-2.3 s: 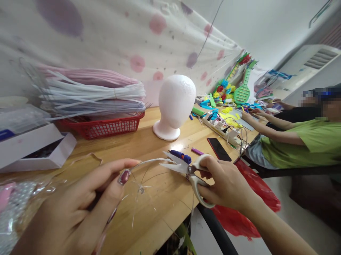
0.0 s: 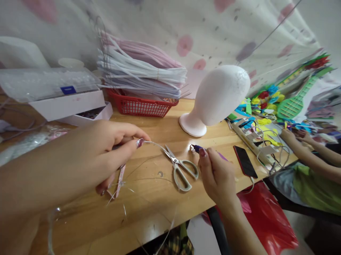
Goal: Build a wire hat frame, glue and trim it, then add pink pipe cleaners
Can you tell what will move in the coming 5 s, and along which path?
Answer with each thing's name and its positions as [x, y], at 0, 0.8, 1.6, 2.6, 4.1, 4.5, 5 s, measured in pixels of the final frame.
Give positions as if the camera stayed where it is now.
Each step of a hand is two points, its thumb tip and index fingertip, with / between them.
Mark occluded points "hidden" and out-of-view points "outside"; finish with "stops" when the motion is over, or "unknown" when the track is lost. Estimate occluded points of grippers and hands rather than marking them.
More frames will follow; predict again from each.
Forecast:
white-handled scissors: [176, 164] [198, 171] [190, 189] [194, 187] [199, 190] [198, 189] [201, 194]
round wire hat frame: [121, 197] [122, 194] [128, 202] [134, 197] [140, 196] stops
left hand: [142, 140]/[144, 140] [144, 146]/[147, 148] [153, 154]/[157, 158] [158, 155]/[165, 162] [161, 155]/[167, 159] [159, 158]/[167, 160] [163, 162]/[167, 162]
right hand: [198, 154]/[201, 170] [197, 184]/[196, 181] [195, 208]/[195, 195] [197, 201]/[202, 197] [200, 205]/[205, 197] [198, 203]/[206, 199] [197, 210]/[209, 201]

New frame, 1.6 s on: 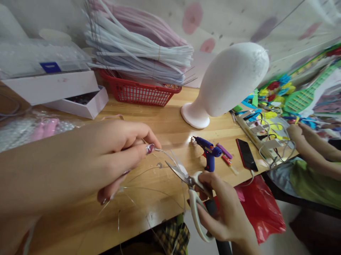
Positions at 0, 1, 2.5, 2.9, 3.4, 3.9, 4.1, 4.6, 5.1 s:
white-handled scissors: [191, 183] [195, 181] [201, 184] [199, 183] [203, 189] [201, 186] [199, 185] [199, 181] [197, 176]
round wire hat frame: [121, 198] [128, 194] [135, 192] [136, 191] [138, 192] [137, 192] [137, 189] [137, 188] [135, 184]
left hand: [152, 145]/[156, 149] [157, 146]/[165, 154] [161, 146]/[167, 151] [159, 149]/[167, 152] [163, 154]/[167, 154] [169, 155]/[167, 155] [167, 153]/[166, 155] [166, 152]/[166, 153] [169, 150]/[165, 149]
right hand: [195, 201]/[196, 189] [197, 194]/[203, 191] [201, 199]/[207, 191] [198, 197]/[208, 193] [197, 203]/[211, 196] [201, 200]/[210, 196] [203, 200]/[209, 194] [201, 190]/[207, 188] [200, 185]/[205, 186]

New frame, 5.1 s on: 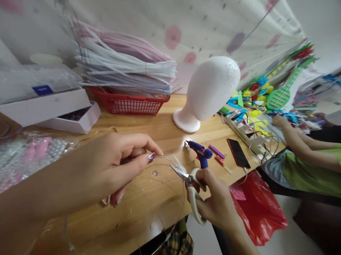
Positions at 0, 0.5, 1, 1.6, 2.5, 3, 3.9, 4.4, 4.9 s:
white-handled scissors: [190, 179] [178, 169] [170, 162] [171, 162] [171, 161] [171, 159] [170, 157] [171, 156] [175, 159]
round wire hat frame: [128, 195] [121, 185] [112, 191] [115, 192] [115, 190] [115, 189] [121, 186] [119, 189] [122, 196]
left hand: [157, 159]/[156, 157] [144, 146]/[151, 146] [138, 142]/[145, 143] [139, 143]/[147, 142] [140, 142]/[146, 142] [135, 141]/[144, 140] [142, 139]/[144, 140] [141, 140]/[144, 140] [142, 146]/[146, 144]
right hand: [194, 189]/[198, 188] [182, 179]/[186, 178] [168, 170]/[178, 170] [168, 169]/[179, 169] [174, 168]/[180, 169] [172, 164]/[179, 168] [173, 161]/[179, 167] [171, 160]/[180, 164] [175, 165]/[183, 165]

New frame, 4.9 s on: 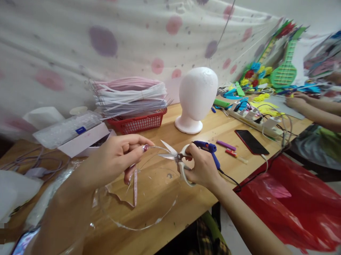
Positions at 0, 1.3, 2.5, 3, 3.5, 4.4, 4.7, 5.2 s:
white-handled scissors: [180, 157] [193, 162] [190, 178] [191, 174] [195, 158] [188, 165] [188, 156] [203, 154]
round wire hat frame: [141, 185] [129, 196] hidden hidden [150, 166] [146, 179] [147, 183] [153, 185]
left hand: [147, 148]/[151, 148] [134, 148]/[141, 147] unknown
right hand: [181, 162]/[187, 160] [187, 168]/[199, 169] [197, 185]/[200, 176] [198, 178]/[202, 174] [191, 167]/[204, 165] [197, 168]/[195, 159] [198, 158]/[197, 155] [188, 167]/[201, 159]

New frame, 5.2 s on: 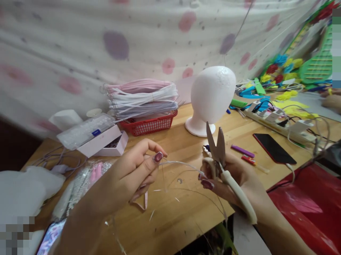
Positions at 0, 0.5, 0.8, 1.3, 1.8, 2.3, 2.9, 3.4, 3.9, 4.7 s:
white-handled scissors: [220, 167] [240, 155] [243, 159] [211, 177] [201, 186] [201, 185] [202, 185] [203, 181] [199, 168] [205, 183]
round wire hat frame: [165, 198] [175, 195] [172, 191] [145, 206] [157, 198] [165, 194] [173, 193] [177, 194] [161, 200] [163, 203]
left hand: [163, 153]/[163, 160] [147, 140]/[161, 142] [151, 140]/[161, 141] [156, 200]/[143, 193] [164, 181]/[165, 186] [172, 176]/[171, 182] [172, 172]/[175, 177] [174, 166]/[166, 170] [165, 167]/[162, 156] [179, 171]/[171, 174]
right hand: [202, 181]/[216, 172] [214, 163]/[221, 174] [217, 166]/[223, 177] [204, 193]/[214, 174] [199, 203]/[210, 184] [198, 205]/[208, 185] [199, 210]/[210, 184] [197, 199]/[220, 184] [199, 173]/[208, 176] [190, 184]/[204, 181]

